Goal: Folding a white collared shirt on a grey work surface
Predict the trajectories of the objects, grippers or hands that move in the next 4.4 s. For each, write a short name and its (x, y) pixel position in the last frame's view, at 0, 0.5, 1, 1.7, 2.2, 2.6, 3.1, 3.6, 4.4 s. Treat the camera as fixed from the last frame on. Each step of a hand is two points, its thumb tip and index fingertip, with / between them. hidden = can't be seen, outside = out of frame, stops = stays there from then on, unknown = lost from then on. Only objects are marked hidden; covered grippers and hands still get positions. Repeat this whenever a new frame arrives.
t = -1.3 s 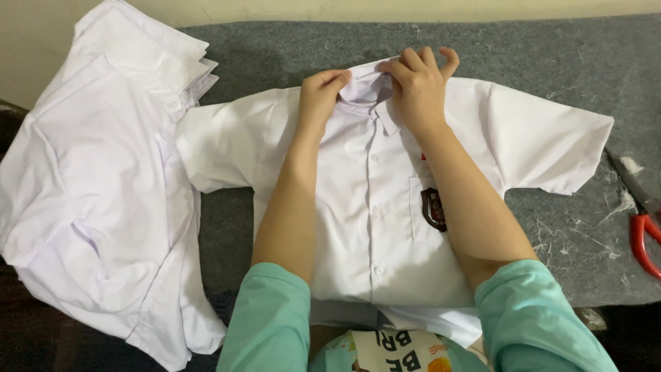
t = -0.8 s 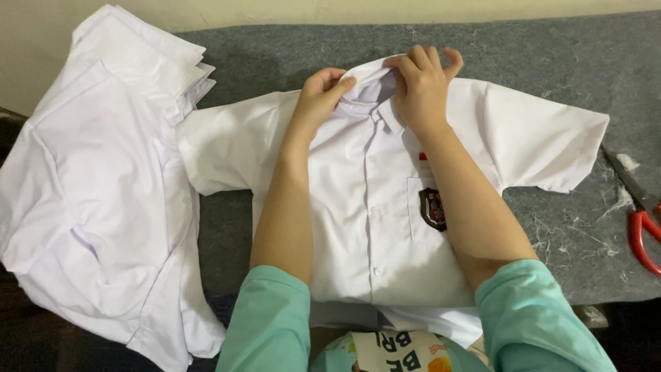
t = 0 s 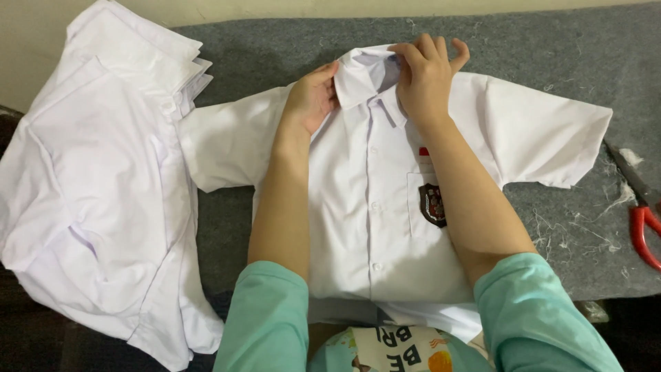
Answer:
left hand: (337, 63)/(346, 64) (361, 79)/(350, 56) (361, 103)/(363, 84) (358, 89)/(368, 71) (340, 64)/(352, 64) (367, 80)/(343, 89) (316, 69)/(310, 85) (320, 81)/(337, 64) (347, 61)/(350, 60)
right hand: (415, 56)/(393, 51) (411, 56)/(392, 54) (425, 57)/(407, 57) (387, 65)/(388, 65) (377, 72)/(382, 72) (347, 118)/(351, 112) (347, 110)/(360, 120) (371, 71)/(375, 68) (394, 69)/(388, 72)

